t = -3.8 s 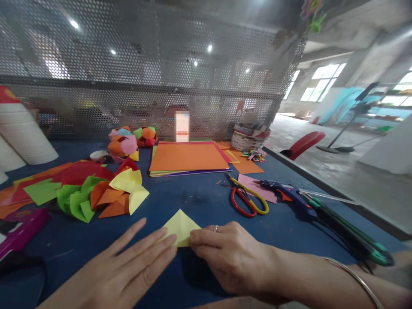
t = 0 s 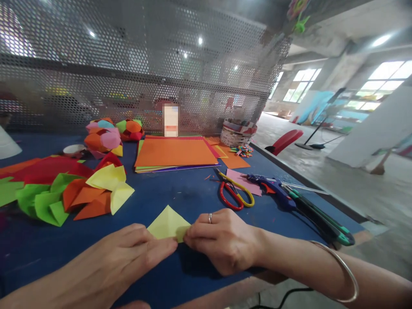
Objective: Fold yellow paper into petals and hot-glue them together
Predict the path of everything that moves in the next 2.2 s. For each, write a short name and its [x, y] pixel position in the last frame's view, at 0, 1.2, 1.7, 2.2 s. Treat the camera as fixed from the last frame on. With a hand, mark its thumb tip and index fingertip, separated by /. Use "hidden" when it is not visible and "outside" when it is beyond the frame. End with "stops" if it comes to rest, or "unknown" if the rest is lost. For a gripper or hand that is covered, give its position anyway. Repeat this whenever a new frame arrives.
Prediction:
yellow square of origami paper: [169, 226] [164, 231] [161, 233] [163, 234]
right hand: [201, 248]/[190, 250] [202, 246]/[189, 253] [198, 240]/[185, 249] [164, 221]/[162, 200]

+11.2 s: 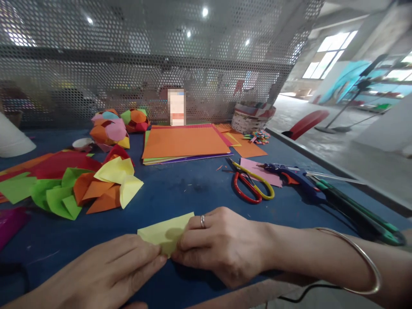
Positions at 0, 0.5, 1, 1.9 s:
yellow square of origami paper: [167, 235] [171, 236] [169, 238] [152, 243]
right hand: [195, 263]/[179, 261] [227, 251]/[205, 253] [179, 237]/[171, 212] [181, 224]/[174, 231]

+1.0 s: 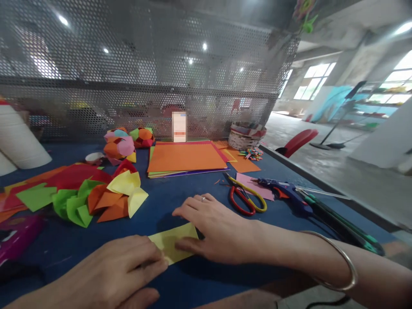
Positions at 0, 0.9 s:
yellow square of origami paper: [173, 244] [158, 248]
left hand: [153, 279]/[172, 266] [159, 227]/[164, 208]
right hand: [181, 244]/[174, 221] [184, 230]/[178, 237]

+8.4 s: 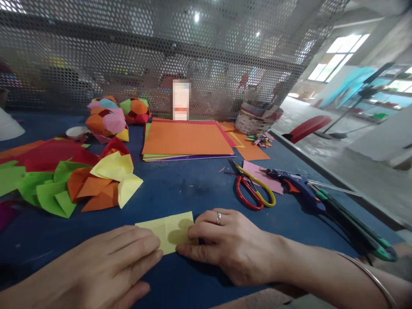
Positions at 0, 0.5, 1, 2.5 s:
yellow square of origami paper: [167, 233] [164, 237] [163, 238] [164, 243]
right hand: [200, 259]/[177, 250] [209, 252]/[189, 255] [185, 215]/[191, 208] [186, 240]/[182, 225]

